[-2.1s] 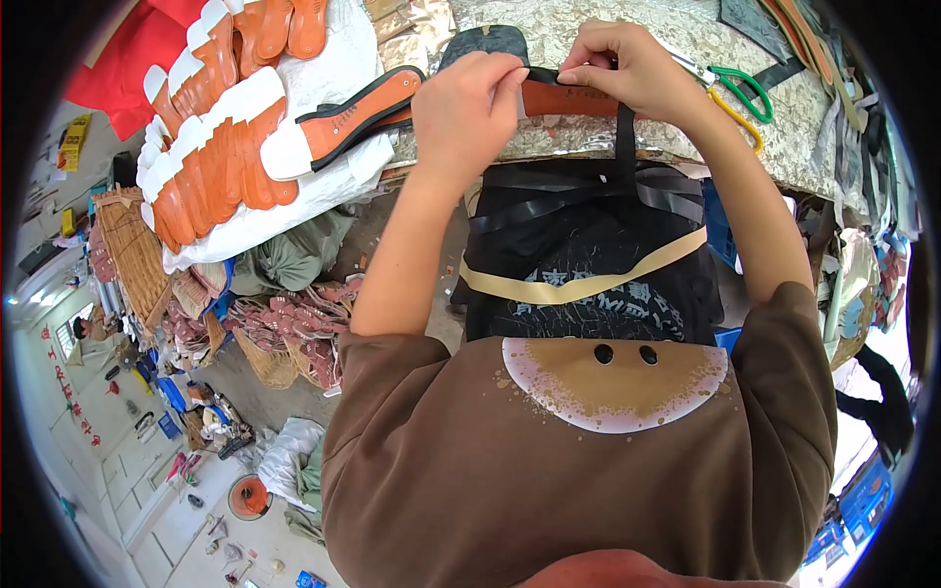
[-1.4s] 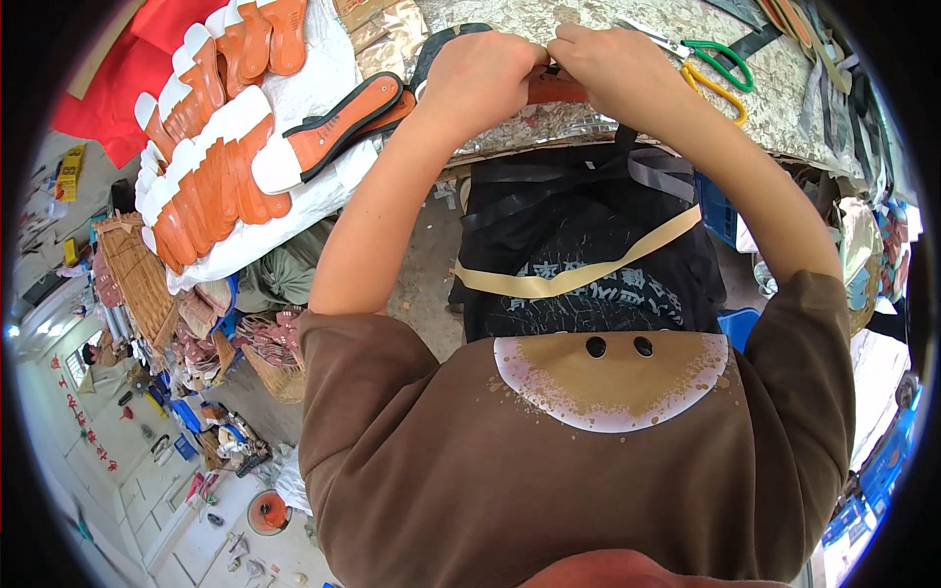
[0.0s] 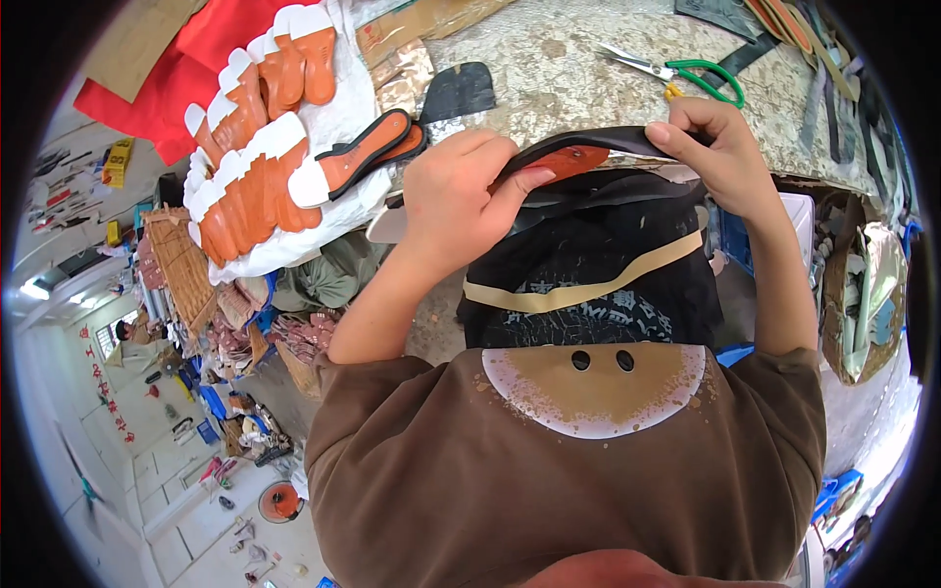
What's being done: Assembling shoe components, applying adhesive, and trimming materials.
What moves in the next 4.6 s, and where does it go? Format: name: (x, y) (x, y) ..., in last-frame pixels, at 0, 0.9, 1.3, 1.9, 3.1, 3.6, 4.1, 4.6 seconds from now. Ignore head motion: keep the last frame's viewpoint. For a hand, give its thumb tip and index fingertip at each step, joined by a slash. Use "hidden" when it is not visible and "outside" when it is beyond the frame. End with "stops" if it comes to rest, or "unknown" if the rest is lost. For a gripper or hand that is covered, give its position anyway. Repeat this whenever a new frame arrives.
orange insole with white toe: (507, 179) (495, 173) (484, 181) (432, 189) (456, 167) (452, 169) (430, 176) (381, 162)
scissors with green and yellow handles: (670, 75) (670, 75) (670, 75) (670, 75) (670, 75) (670, 75) (675, 77) (591, 170)
long black edging strip: (625, 140) (544, 140) (537, 179) (525, 169) (583, 184) (556, 181) (536, 175) (466, 137)
left hand: (548, 178)/(507, 172) (474, 112)/(482, 99) (455, 119)/(459, 119) (453, 152)/(387, 128) (457, 160)/(511, 150) (455, 136)/(498, 147) (451, 174)/(468, 154) (412, 148)/(410, 131)
right hand: (643, 133)/(683, 157) (506, 132)/(517, 118) (533, 184)/(553, 176) (536, 167)/(530, 163) (623, 147)/(612, 133) (568, 185)/(555, 143) (695, 117)/(694, 90) (604, 216)/(599, 153)

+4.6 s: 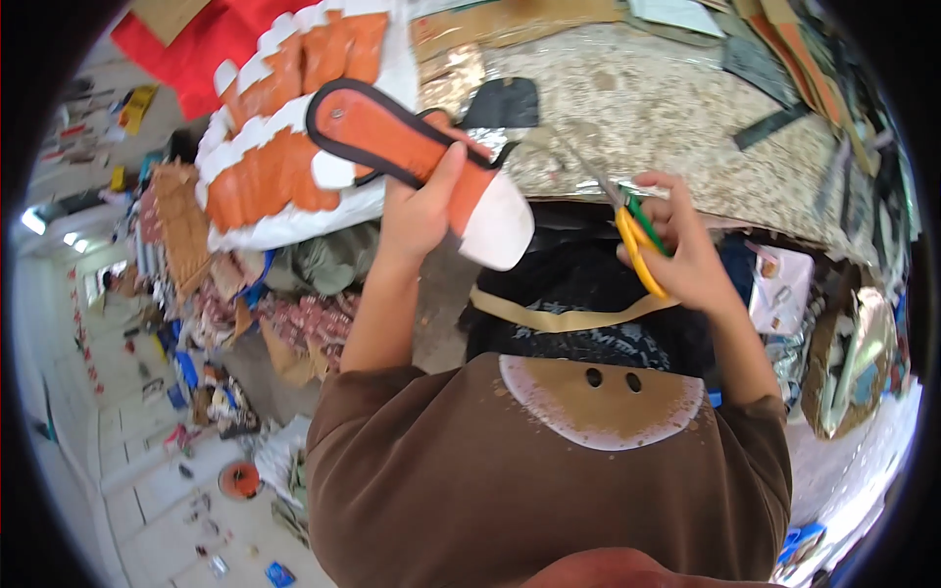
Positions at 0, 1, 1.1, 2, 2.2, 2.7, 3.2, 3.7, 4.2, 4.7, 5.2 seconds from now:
orange insole with white toe: (423, 159) (362, 272) (365, 254) (440, 183) (391, 147) stops
scissors with green and yellow handles: (623, 206) (596, 256) (649, 198) (674, 111) stops
long black edging strip: (515, 151) hidden hidden hidden (542, 215) (552, 236) (614, 210) (633, 227) (538, 216) (534, 214) (529, 239)
left hand: (461, 151)/(462, 134) (402, 250)/(401, 237) (393, 235)/(386, 222) (394, 149)/(443, 143) (430, 116)/(407, 122) (543, 253)/(526, 235) (467, 243)/(432, 237) (406, 234)/(399, 232) (447, 215)/(458, 226) (513, 221)/(530, 181) (505, 245)/(513, 219)
right hand: (627, 251)/(632, 191) (597, 292)/(585, 241) (642, 225)/(636, 176) (523, 229)/(529, 222) (568, 217)/(565, 207) (584, 239)/(583, 232) (799, 216)/(802, 214) (895, 289)/(898, 292) (855, 246)/(852, 226) (540, 199)/(566, 218) (556, 235)/(565, 212)

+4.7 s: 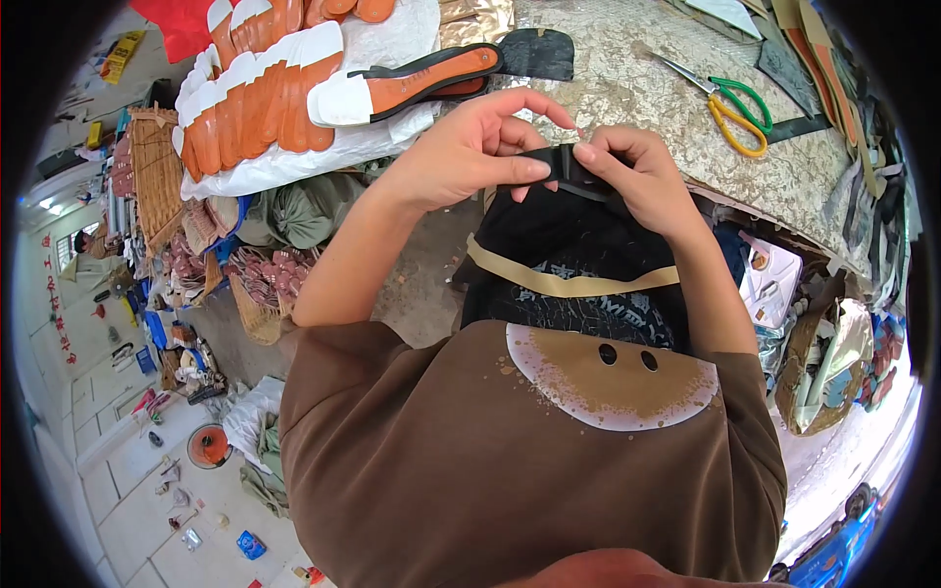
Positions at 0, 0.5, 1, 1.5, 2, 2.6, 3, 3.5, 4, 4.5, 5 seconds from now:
scissors with green and yellow handles: (713, 93) (713, 93) (713, 93) (710, 93) (612, 185) (552, 215) (548, 244) (541, 227) (631, 189) (578, 230) (604, 199)
long black edging strip: (566, 165) (556, 191) (592, 147) (553, 115) (510, 125) (454, 199) (466, 225) (432, 239) (475, 201) (494, 207) (449, 209)
left hand: (548, 168)/(569, 129) (531, 194)/(544, 166) (604, 167)/(595, 118) (550, 125)/(555, 134) (508, 139)/(507, 148) (459, 203)/(455, 208) (462, 229)/(458, 235) (430, 235)/(424, 238) (475, 204)/(469, 211) (500, 210)/(491, 214) (449, 220)/(447, 226)
right hand: (574, 150)/(594, 176) (587, 191)/(594, 169) (594, 153)/(585, 134) (739, 120)/(730, 86) (611, 227)/(593, 165) (547, 266)/(551, 211) (545, 285)/(548, 237) (540, 268)/(539, 209) (611, 238)/(606, 167) (570, 286)/(560, 209) (589, 251)/(585, 187)

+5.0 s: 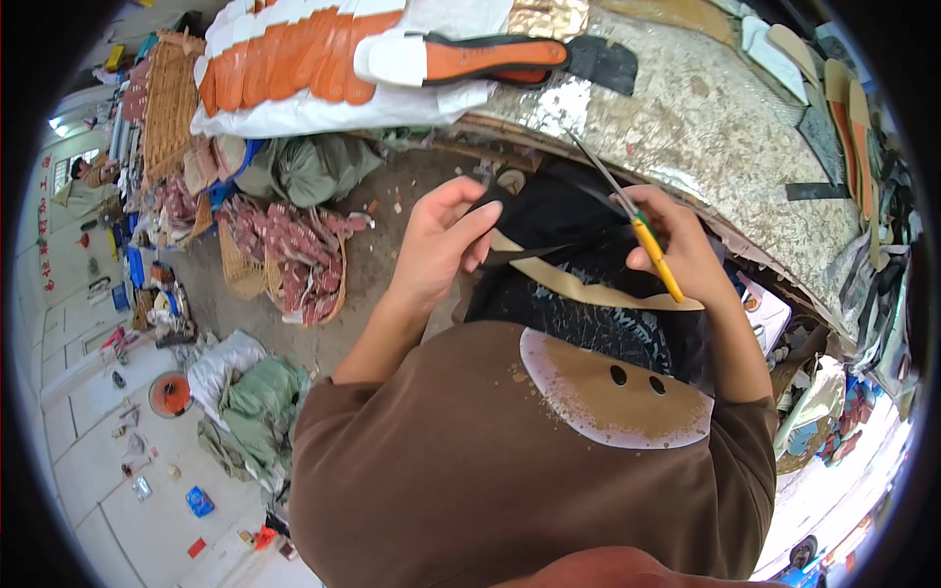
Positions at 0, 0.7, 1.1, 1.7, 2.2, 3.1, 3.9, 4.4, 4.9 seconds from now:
orange insole with white toe: hidden hidden hidden hidden outside (662, 7) (677, 136) (670, 133) (665, 133)
scissors with green and yellow handles: (638, 220) (776, 175) stops
long black edging strip: (494, 198) (684, 171) (698, 168) (696, 169) (694, 174) (724, 174) (675, 103) (671, 103) (679, 103)
left hand: (493, 209)/(488, 215) (708, 75)/(711, 79) outside outside outside (614, 23)/outside (645, 108)/(644, 82) stops
right hand: (619, 267)/(622, 206) (674, 159)/(662, 172) (692, 151)/(679, 167) (691, 152)/(679, 167) (692, 150)/(679, 144) (724, 158)/(713, 148) (680, 100)/(678, 89) (670, 104)/(662, 90) (667, 107)/(661, 93)

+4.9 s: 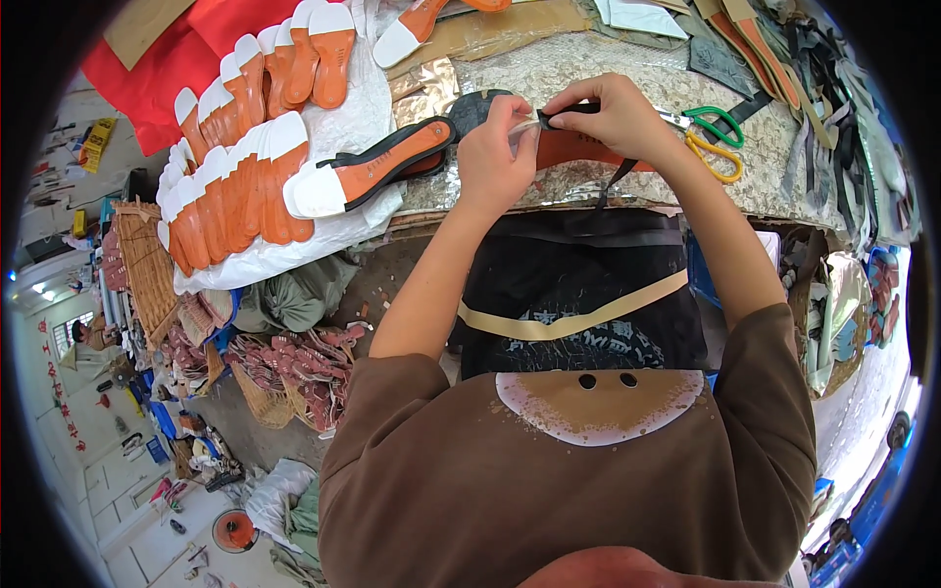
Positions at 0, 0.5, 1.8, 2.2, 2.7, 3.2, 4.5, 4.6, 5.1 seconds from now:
orange insole with white toe: (566, 147) (568, 153) (605, 154) (599, 162) (567, 202) (519, 202) (481, 209) (472, 213) (521, 174)
long black edging strip: (566, 112) (577, 139) (653, 194) (680, 201) (662, 184) (598, 152) (594, 221) (591, 224) (613, 206)
left hand: (535, 131)/(524, 109) (544, 144)/(543, 140) (596, 142)/(602, 137) (631, 176)/(602, 160) (590, 219)/(556, 211) (511, 158)/(520, 169) (534, 200)/(504, 152) (516, 194)/(466, 138) (583, 229)/(592, 177)
right hand: (557, 121)/(548, 110) (581, 129)/(585, 123) (650, 148)/(658, 139) (662, 156)/(682, 152) (686, 180)/(704, 208) (623, 169)/(623, 166) (582, 201)/(574, 201) (586, 205)/(574, 200) (583, 201)/(590, 203)

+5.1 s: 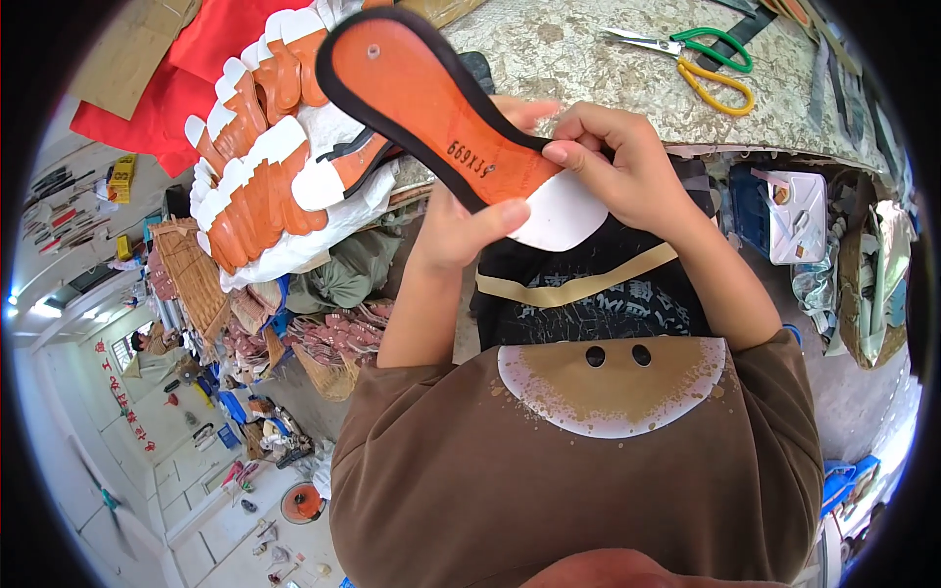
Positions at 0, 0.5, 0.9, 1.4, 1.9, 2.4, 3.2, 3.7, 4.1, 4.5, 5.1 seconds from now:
orange insole with white toe: (463, 140) (450, 202) (278, 243) (317, 220) (324, 213) (328, 185) (463, 261) (491, 274) (360, 209) (387, 177) (444, 175)
scissors with green and yellow handles: (679, 51) (679, 51) (679, 51) (679, 51) (679, 51) (698, 0) (523, 219) (534, 216) (646, 62) (643, 21) (643, 21)
long black edging strip: (588, 153) (601, 255) (539, 227) (543, 223) (545, 218) (475, 201) (457, 160) (486, 163) (580, 214) (580, 214) hidden
left hand: (517, 188)/(540, 127) (427, 260)/(476, 253) (256, 266)/(311, 254) (298, 246)/(354, 229) (311, 241)/(363, 223) (319, 176)/(366, 163) (437, 222)/(425, 182) (464, 233)/(453, 187) (380, 200)/(364, 163) (423, 170)/(398, 126) (372, 146)/(450, 141)
right hand: (550, 153)/(563, 153) (683, 218)/(716, 220) (709, 185)/(712, 171) (686, 0)/outside (696, 122)/(694, 102) (729, 14)/outside (508, 265)/(516, 206) (523, 259)/(530, 207) (655, 94)/(651, 54) (554, 173)/(542, 174) (521, 206)/(552, 214)

